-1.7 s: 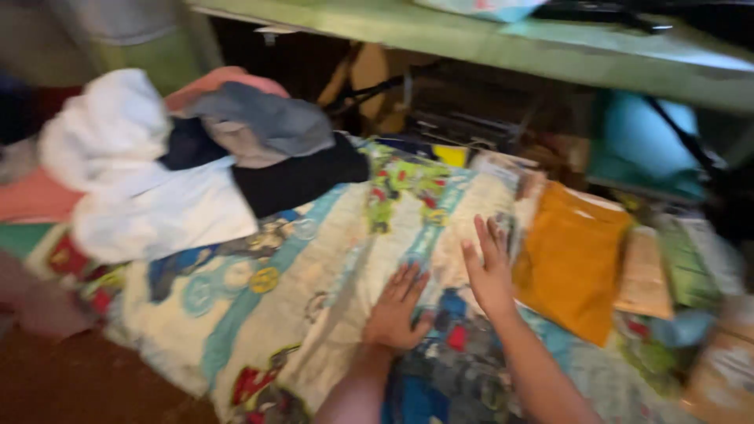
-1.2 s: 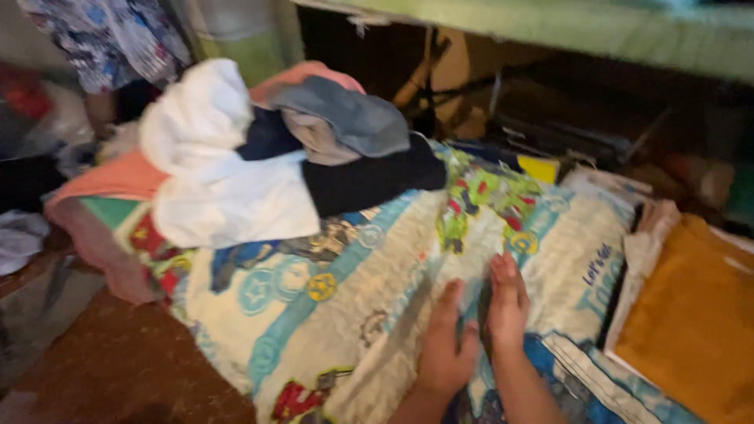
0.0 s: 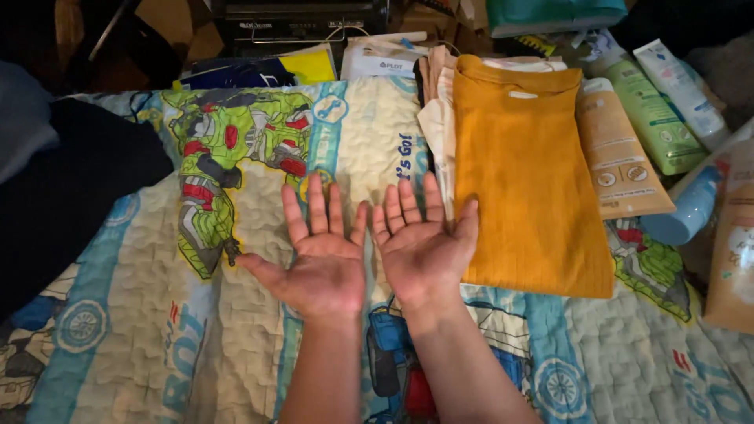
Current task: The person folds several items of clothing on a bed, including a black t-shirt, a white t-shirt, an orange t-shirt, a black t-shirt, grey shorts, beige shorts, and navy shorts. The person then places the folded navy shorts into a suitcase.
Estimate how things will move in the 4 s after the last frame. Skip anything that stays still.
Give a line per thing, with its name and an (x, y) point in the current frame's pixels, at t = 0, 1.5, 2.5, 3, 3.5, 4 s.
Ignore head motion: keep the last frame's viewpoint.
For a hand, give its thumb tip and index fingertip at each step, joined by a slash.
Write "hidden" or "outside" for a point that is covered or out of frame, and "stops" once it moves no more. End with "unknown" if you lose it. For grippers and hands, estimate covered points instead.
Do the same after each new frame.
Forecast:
black folded t-shirt: (77, 188) (77, 188) (282, 204) (330, 209) (324, 248) (299, 268)
left hand: (233, 262)/(288, 183) (246, 255)/(218, 229) (347, 269)/(314, 278) (222, 241)/(218, 227) (224, 244)/(251, 209) (142, 290)/(192, 212)
right hand: (478, 202)/(428, 182) (417, 214)/(399, 204) (385, 210)/(335, 209) (378, 216)/(352, 208) (390, 226)/(355, 226) (371, 231)/(373, 216)

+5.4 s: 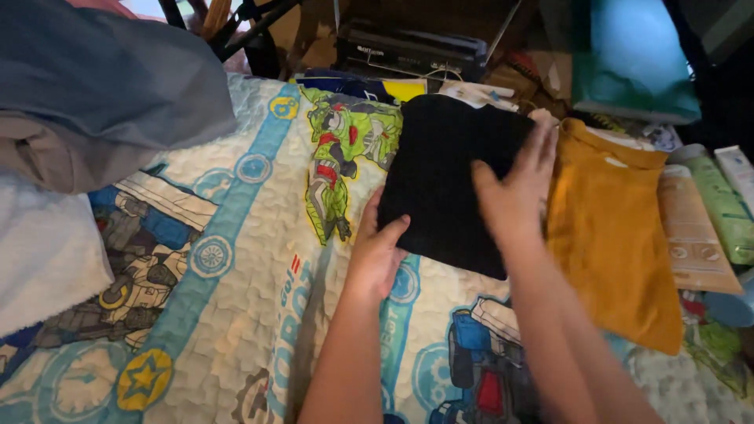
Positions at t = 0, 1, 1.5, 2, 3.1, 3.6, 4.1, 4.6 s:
black folded t-shirt: (457, 183) (472, 196) stops
grey shorts: (112, 77) (112, 77) (112, 77) (112, 77) (109, 78) (136, 102) outside outside
left hand: (408, 217)/(390, 185) (412, 226)/(413, 201) (377, 212)/(349, 176) (399, 230)/(390, 196) (150, 110)/(157, 124) (203, 122)/(198, 113) (324, 344)/(336, 341) (365, 343)/(359, 327)
right hand: (481, 167)/(547, 127) (429, 221)/(440, 179) (425, 192)/(461, 148) (430, 199)/(462, 161) (431, 197)/(451, 164) (425, 193)/(450, 157) (353, 295)/(325, 264) (484, 298)/(432, 282)

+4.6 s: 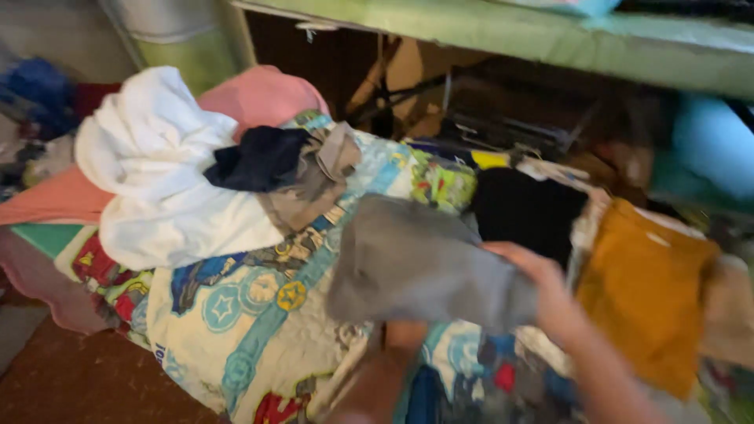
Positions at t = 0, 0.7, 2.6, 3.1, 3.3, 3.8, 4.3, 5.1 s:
grey shorts: (424, 265) (499, 392) (652, 102) (551, 421) outside (590, 422) (581, 399) (578, 401)
left hand: (429, 305)/(425, 297) (434, 286)/(426, 278) (335, 107)/(339, 65) outside (359, 416)/(396, 400) (347, 372)/(372, 350) (394, 301)/(389, 280) outside/(551, 377)
right hand: (515, 257)/(484, 254) (546, 415)/(562, 371) outside outside outside outside (491, 386)/(495, 398) outside

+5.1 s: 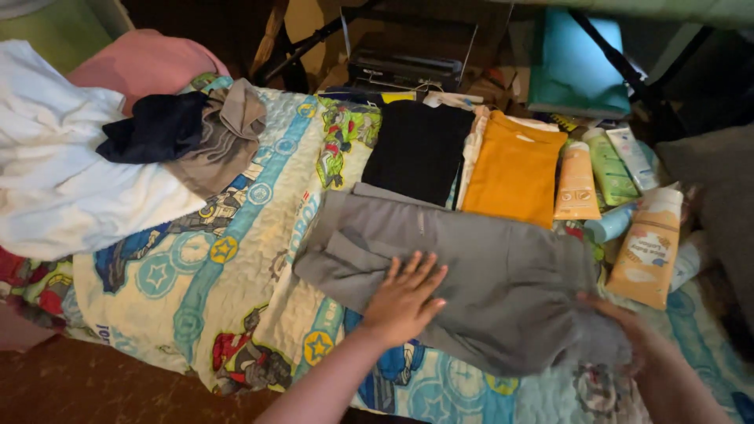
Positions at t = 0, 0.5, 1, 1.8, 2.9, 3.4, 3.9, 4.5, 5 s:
grey shorts: (459, 277) (484, 277) (406, 259) (402, 253) (336, 122) (336, 120) (348, 123) (313, 134) (313, 134)
left hand: (446, 303)/(447, 267) (463, 283)/(491, 279) (357, 250)/(354, 239) (349, 241)/(361, 243) (309, 86)/(297, 83) (395, 156)/(392, 131) (394, 165)/(394, 145) (329, 191)/(351, 180) (297, 195)/(346, 172)
right hand: (594, 296)/(580, 299) (554, 259)/(584, 236) (384, 309)/(399, 266) (453, 252)/(455, 231) unknown

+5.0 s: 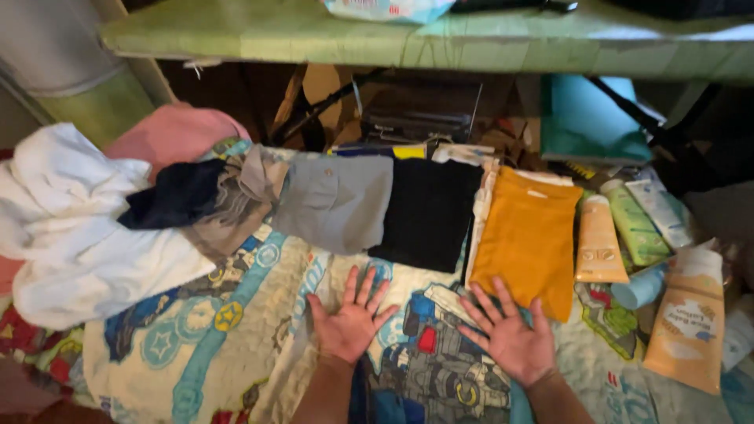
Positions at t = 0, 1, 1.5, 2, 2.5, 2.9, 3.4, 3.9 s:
left hand: (305, 293)/(358, 265) (321, 299)/(379, 273) (345, 291)/(379, 253) (376, 284)/(426, 252) (377, 277)/(420, 249) (407, 270)/(419, 296) (407, 268)/(424, 295) (441, 277)/(440, 264)
right hand: (541, 295)/(495, 277) (498, 266)/(463, 250) (506, 290)/(463, 260) (523, 291)/(486, 262) (531, 284)/(486, 260) (499, 288)/(488, 301) (503, 286)/(488, 299) (462, 293)/(456, 274)

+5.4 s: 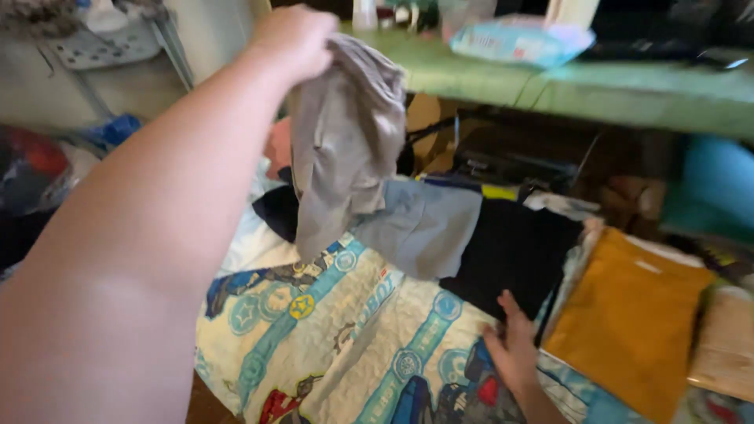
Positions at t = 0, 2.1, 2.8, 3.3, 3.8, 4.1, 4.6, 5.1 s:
beige shorts: (344, 135) (626, 180) outside outside outside outside outside outside
left hand: (324, 55)/(323, 43) (403, 205)/(399, 189) (506, 388)/(516, 358) (470, 342)/(451, 303) (425, 350)/(420, 336) (414, 352)/(414, 338) (404, 326)/(407, 334) (559, 421)/(539, 363)

